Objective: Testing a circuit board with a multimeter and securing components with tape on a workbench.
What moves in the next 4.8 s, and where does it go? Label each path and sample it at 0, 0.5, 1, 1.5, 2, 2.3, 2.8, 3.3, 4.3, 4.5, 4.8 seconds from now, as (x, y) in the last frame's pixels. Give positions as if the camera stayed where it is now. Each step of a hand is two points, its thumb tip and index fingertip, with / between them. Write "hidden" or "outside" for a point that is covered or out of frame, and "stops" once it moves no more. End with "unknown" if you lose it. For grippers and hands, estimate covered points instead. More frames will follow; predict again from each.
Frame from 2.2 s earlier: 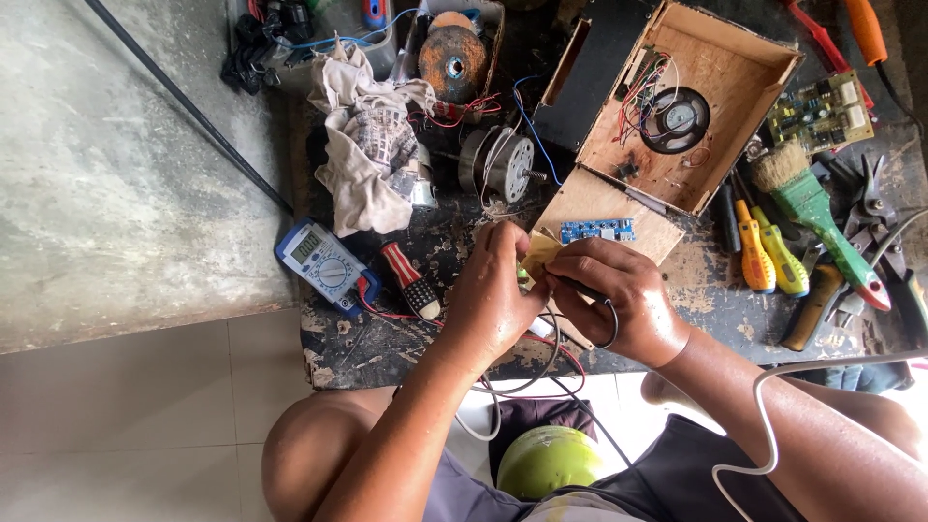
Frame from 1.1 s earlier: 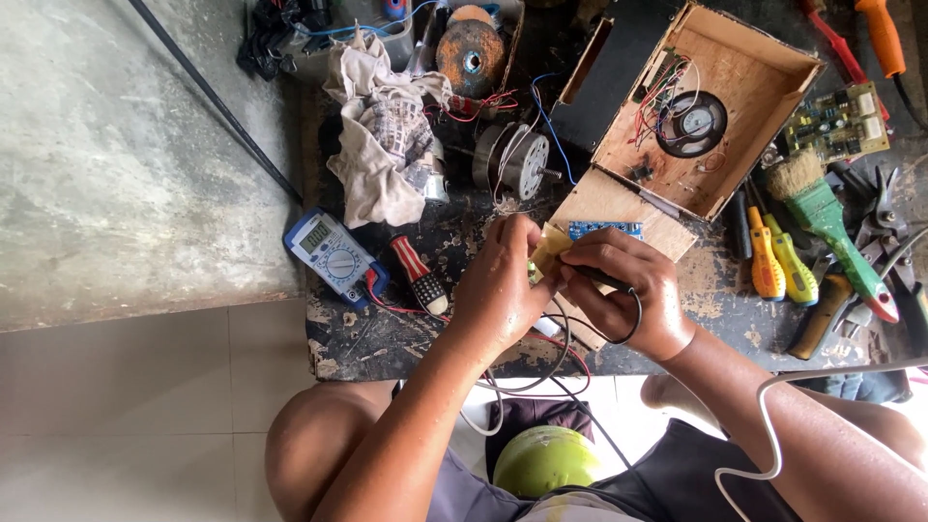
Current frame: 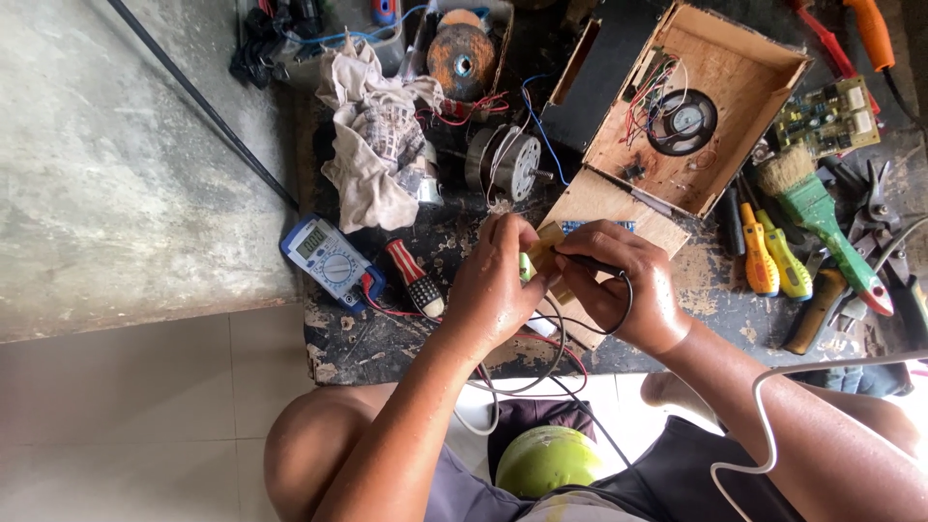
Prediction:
brown packing tape roll: (558, 261) (561, 262) (561, 261) (563, 257) (572, 261) (567, 261) (575, 262) (585, 264) (694, 159) stops
small piece of brown tape: hidden hidden hidden hidden hidden hidden hidden (530, 239) (541, 237) (545, 238) (575, 255)
black multimeter probe: (592, 262) (593, 266) (592, 265) (600, 258) (625, 255) (616, 253) (628, 255) (646, 261) (752, 185) (746, 206) (745, 210)
grey-white looped cable: (510, 390) (513, 387) (518, 387) (520, 384) (520, 382) (522, 380) (522, 381) (529, 383) (548, 360) stops
left hand: (544, 275)/(529, 238) (531, 245)/(529, 239) (530, 235)/(536, 235) (536, 236)/(538, 232) (533, 232)/(529, 231) (533, 235)/(532, 240) (533, 247)/(536, 248) (515, 242)/(520, 243) (519, 243)/(522, 257) (521, 244)/(526, 256) (545, 263)/(556, 266)
right hand: (565, 255)/(559, 251) (568, 259)/(561, 254) (568, 257)/(561, 253) (574, 249)/(572, 243) (602, 236)/(586, 218) (561, 253)/(572, 227) (576, 254)/(592, 229) (597, 260)/(607, 233) (801, 183)/(767, 152) (806, 192)/(780, 160) (645, 244)/(638, 205)

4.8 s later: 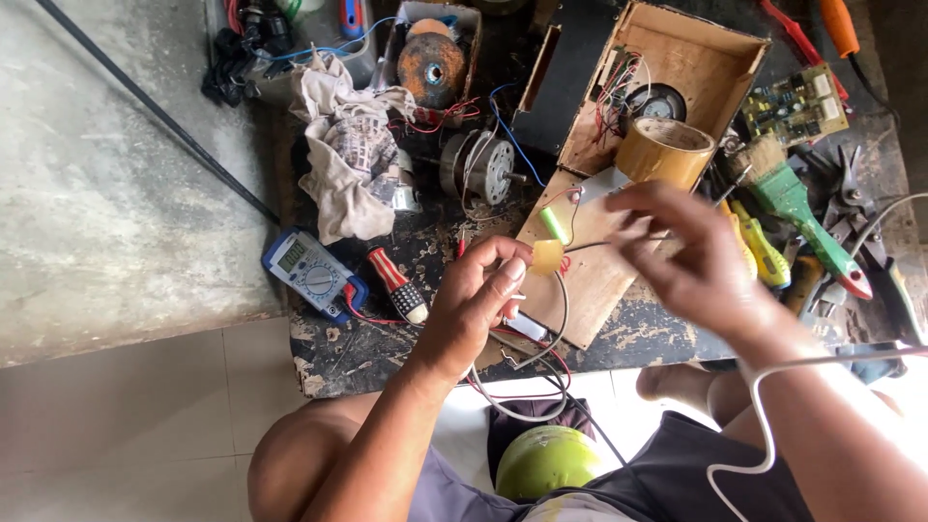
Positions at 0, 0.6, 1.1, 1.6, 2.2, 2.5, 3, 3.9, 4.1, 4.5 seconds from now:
small piece of brown tape: (547, 255) (536, 267) (529, 258) (524, 178) (534, 175) (540, 174) (540, 179) (514, 208) (519, 200) (523, 191)
left hand: (517, 265)/(530, 266) (511, 273)/(527, 269) (505, 265)/(511, 250) (463, 265)/(479, 240) (505, 289)/(508, 283) (517, 293)/(517, 291) (523, 298)/(525, 289) (518, 294)/(521, 271) stops
right hand: (616, 240)/(607, 202) (550, 263)/(550, 258) (542, 257)/(542, 254) (505, 307)/(533, 197) (538, 281)/(546, 190) (546, 279)/(555, 193) (547, 282)/(552, 195) (539, 301)/(527, 217) (539, 293)/(533, 209) (542, 286)/(538, 200)

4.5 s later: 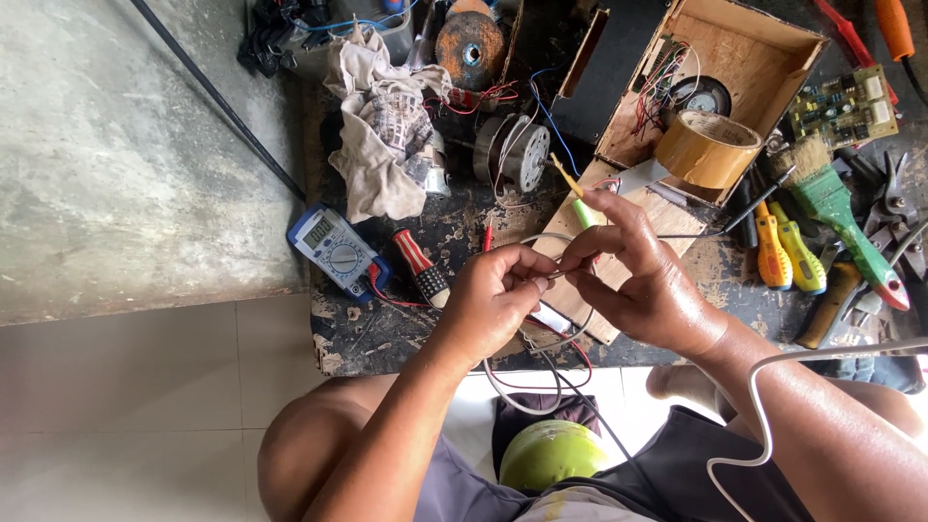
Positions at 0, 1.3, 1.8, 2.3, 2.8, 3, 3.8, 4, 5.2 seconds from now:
small piece of brown tape: (567, 177) (568, 273) (566, 277) (558, 256) (555, 255) (555, 254) (551, 254) (548, 245) (554, 269)
left hand: (543, 282)/(556, 267) (566, 291)/(571, 276) (564, 294)/(563, 281) (553, 279)/(547, 274) (555, 274)/(546, 271) (553, 275)/(545, 269) (546, 276)/(548, 275) (546, 267)/(544, 259) (542, 291)/(548, 297)
right hand: (577, 276)/(583, 186) (579, 274)/(574, 272) (578, 278)/(574, 270) (585, 285)/(577, 192) (578, 276)/(571, 204) (576, 277)/(573, 205) (588, 269)/(582, 236) (591, 258)/(590, 248) (592, 272)/(582, 269)

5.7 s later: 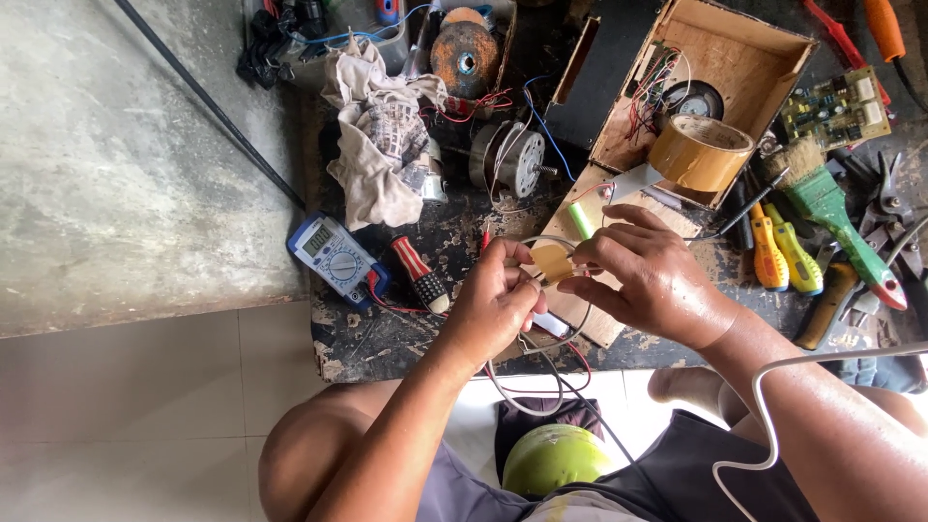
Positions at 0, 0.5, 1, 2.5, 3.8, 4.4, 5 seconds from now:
small piece of brown tape: (552, 262) (555, 266) (565, 284) (565, 335) (553, 315) (561, 323) (553, 321)
grey-white looped cable: (548, 347) (548, 347) (550, 346) (555, 366) stops
left hand: (535, 286)/(534, 259) (536, 288)/(536, 261) (534, 298)/(540, 272) (540, 331)/(556, 318) (535, 308)/(559, 300) (537, 312)/(561, 302) (532, 305)/(552, 297)
right hand: (564, 279)/(574, 261) (559, 278)/(570, 267) (566, 282)/(570, 275) (584, 314)/(583, 323) (579, 306)/(564, 304) (580, 305)/(562, 306) (577, 307)/(556, 310)

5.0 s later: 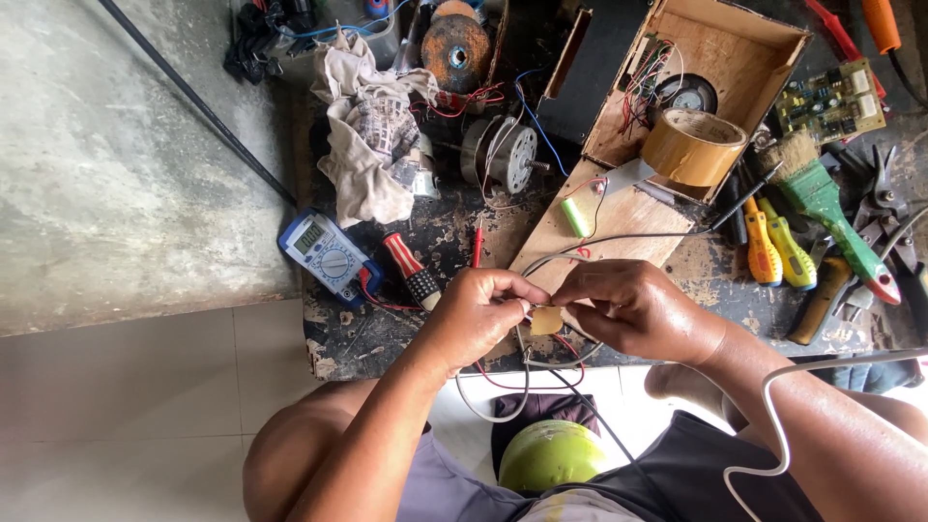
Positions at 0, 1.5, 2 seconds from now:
small piece of brown tape: (545, 319) (547, 305) (538, 293)
right hand: (568, 306)/(548, 309) (553, 304)/(548, 298) (553, 294)/(556, 291)

